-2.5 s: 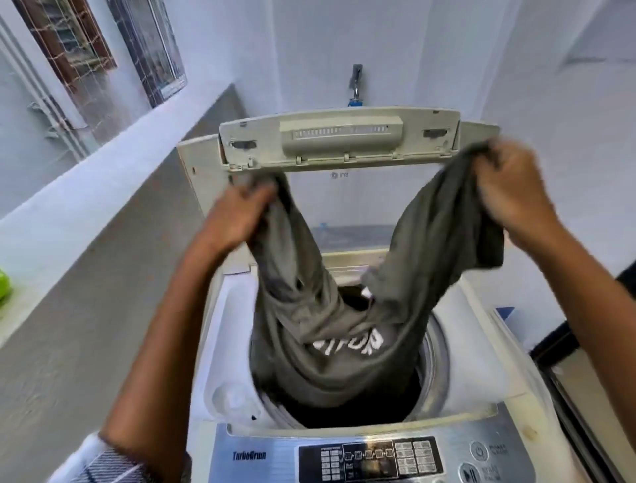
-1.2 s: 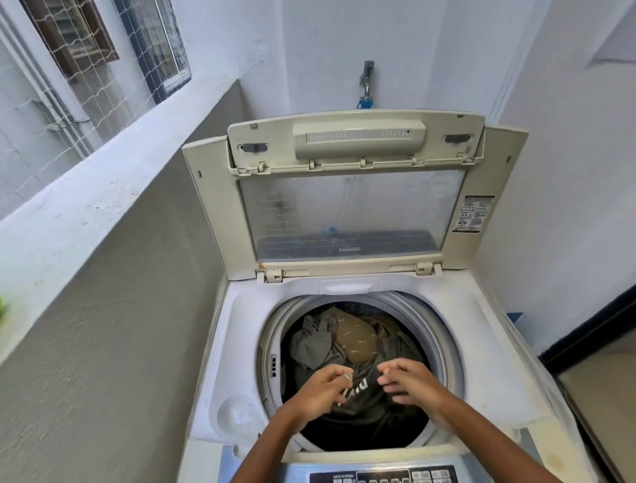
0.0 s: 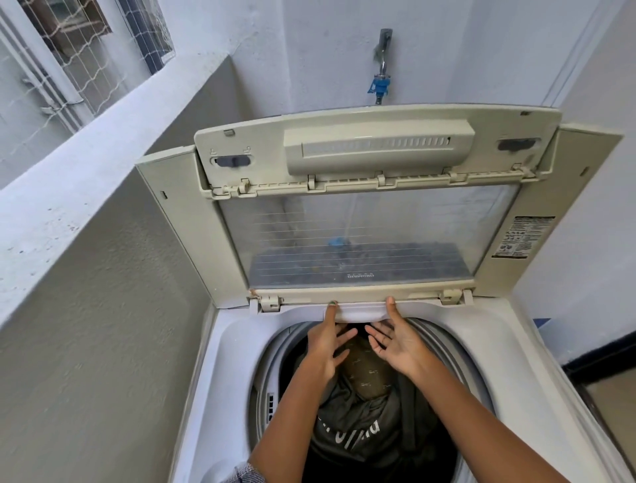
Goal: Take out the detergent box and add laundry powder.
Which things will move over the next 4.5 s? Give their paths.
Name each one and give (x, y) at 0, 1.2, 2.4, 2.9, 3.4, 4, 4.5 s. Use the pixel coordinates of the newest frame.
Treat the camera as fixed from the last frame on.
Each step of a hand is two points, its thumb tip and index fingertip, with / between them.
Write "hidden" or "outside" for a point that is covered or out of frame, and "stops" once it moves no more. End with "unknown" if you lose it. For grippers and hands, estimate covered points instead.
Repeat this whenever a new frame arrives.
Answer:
white detergent drawer: (361, 312) (360, 316) (361, 329) (331, 390) stops
left hand: (337, 303)/(343, 315) (332, 303)/(344, 319) (332, 330)/(331, 337) (289, 380)/(276, 362) unknown
right hand: (385, 299)/(373, 313) (383, 308)/(382, 319) (395, 330)/(387, 337) (346, 357)/(328, 358) unknown

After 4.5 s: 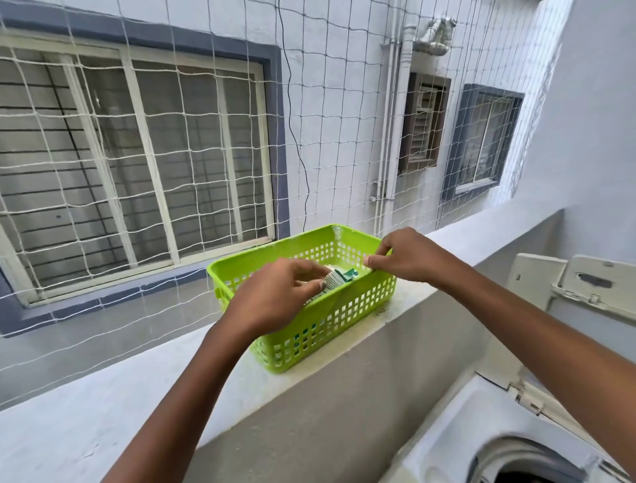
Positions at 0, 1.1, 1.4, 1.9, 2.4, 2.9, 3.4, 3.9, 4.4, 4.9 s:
metal spoon: hidden (357, 265) (351, 273) (353, 273) (369, 271) (376, 268) (382, 269) (422, 272) (567, 335) outside
green and white detergent packet: (333, 281) (323, 286) (326, 286) (316, 289) (316, 289) (315, 289) (315, 288) (320, 290) (351, 285) (351, 285)
left hand: (325, 283)/(335, 273) (327, 273)/(340, 252) (331, 275)/(351, 255) (320, 276)/(334, 267) (318, 271)/(317, 271) (319, 270)/(319, 266) (318, 269)/(319, 267) (321, 273)/(322, 271) (404, 275)/(392, 255) (609, 429)/(614, 413)
right hand: (360, 259)/(381, 267) (370, 238)/(363, 241) (354, 256)/(350, 266) (368, 257)/(360, 261) (399, 253)/(391, 253) (411, 249)/(403, 249) (423, 254)/(415, 255) (465, 262)/(458, 262) (622, 342)/(612, 338) outside

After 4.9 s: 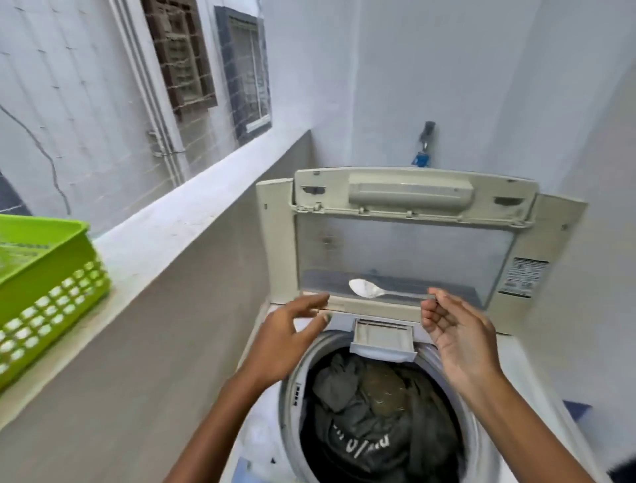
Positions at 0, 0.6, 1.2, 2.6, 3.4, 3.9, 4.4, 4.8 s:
metal spoon: (392, 293) (405, 342) (394, 344) (309, 298) outside outside outside outside
left hand: (330, 315)/(334, 299) (372, 369)/(357, 358) (377, 364)/(362, 353) (264, 339)/(255, 314) outside outside outside outside
right hand: (436, 295)/(430, 291) (428, 347)/(429, 348) (414, 359)/(411, 346) (358, 299)/(347, 304) (69, 238)/(59, 247) outside outside outside

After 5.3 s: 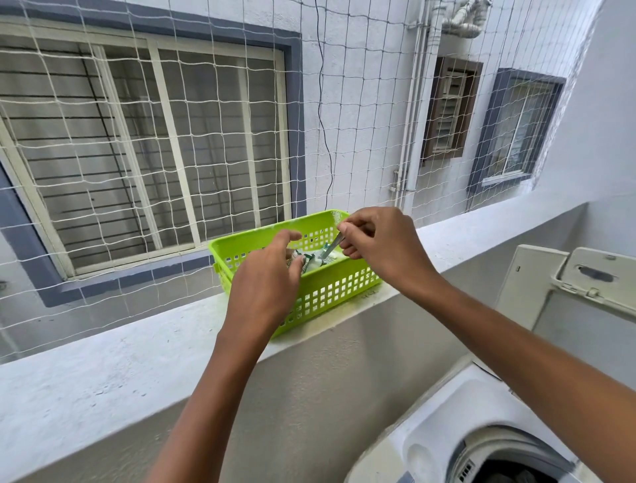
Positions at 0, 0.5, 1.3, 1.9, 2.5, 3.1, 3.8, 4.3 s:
metal spoon: (332, 246) (326, 255) (356, 245) (384, 246) (538, 283) outside outside outside
left hand: (303, 254)/(303, 234) (304, 253)/(306, 246) (307, 251)/(304, 239) (314, 250)/(301, 225) (476, 286)/(470, 257) (580, 410)/(594, 395) outside/(607, 482) outside/(608, 479)
right hand: (344, 223)/(340, 229) (330, 236)/(324, 247) (393, 227)/(385, 227) (428, 234)/(419, 234) (615, 284)/(604, 284) outside outside outside

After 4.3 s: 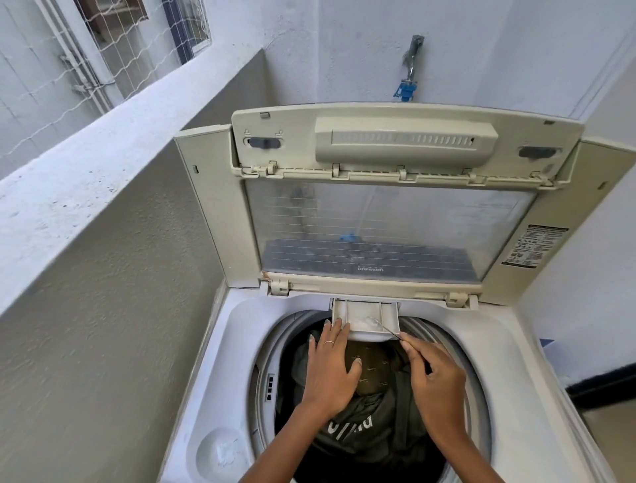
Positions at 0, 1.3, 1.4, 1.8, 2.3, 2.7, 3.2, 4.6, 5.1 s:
metal spoon: (387, 330) (226, 309) (151, 305) outside outside outside outside outside outside
left hand: (358, 353)/(348, 314) (154, 419)/(133, 363) outside/(36, 412) unknown
right hand: (403, 349)/(401, 332) (286, 336)/(262, 357) (212, 337)/(169, 379) unknown

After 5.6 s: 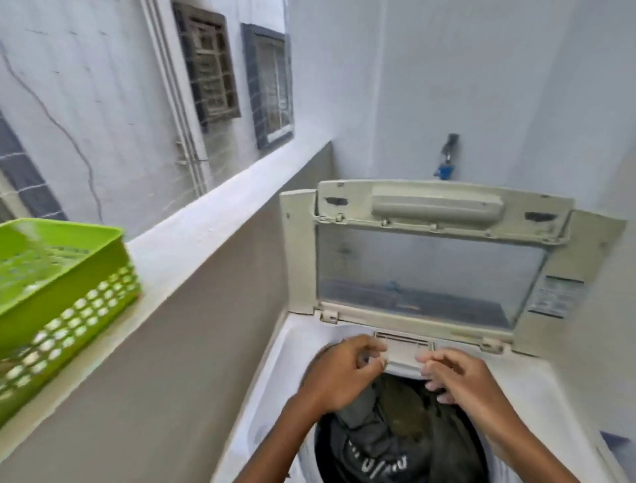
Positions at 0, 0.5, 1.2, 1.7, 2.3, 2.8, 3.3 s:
white detergent drawer: (402, 354) (402, 354) (402, 342) stops
left hand: (390, 362)/(391, 352) (386, 374)/(361, 346) (397, 376)/(370, 341) (402, 366)/(373, 332) (380, 349)/(365, 327) (376, 336)/(359, 332) (376, 334)/(359, 332)
right hand: (427, 363)/(415, 362) (430, 394)/(438, 377) (415, 389)/(436, 357) (406, 378)/(432, 343) (430, 362)/(439, 342) (433, 346)/(443, 340) (434, 344)/(444, 344)

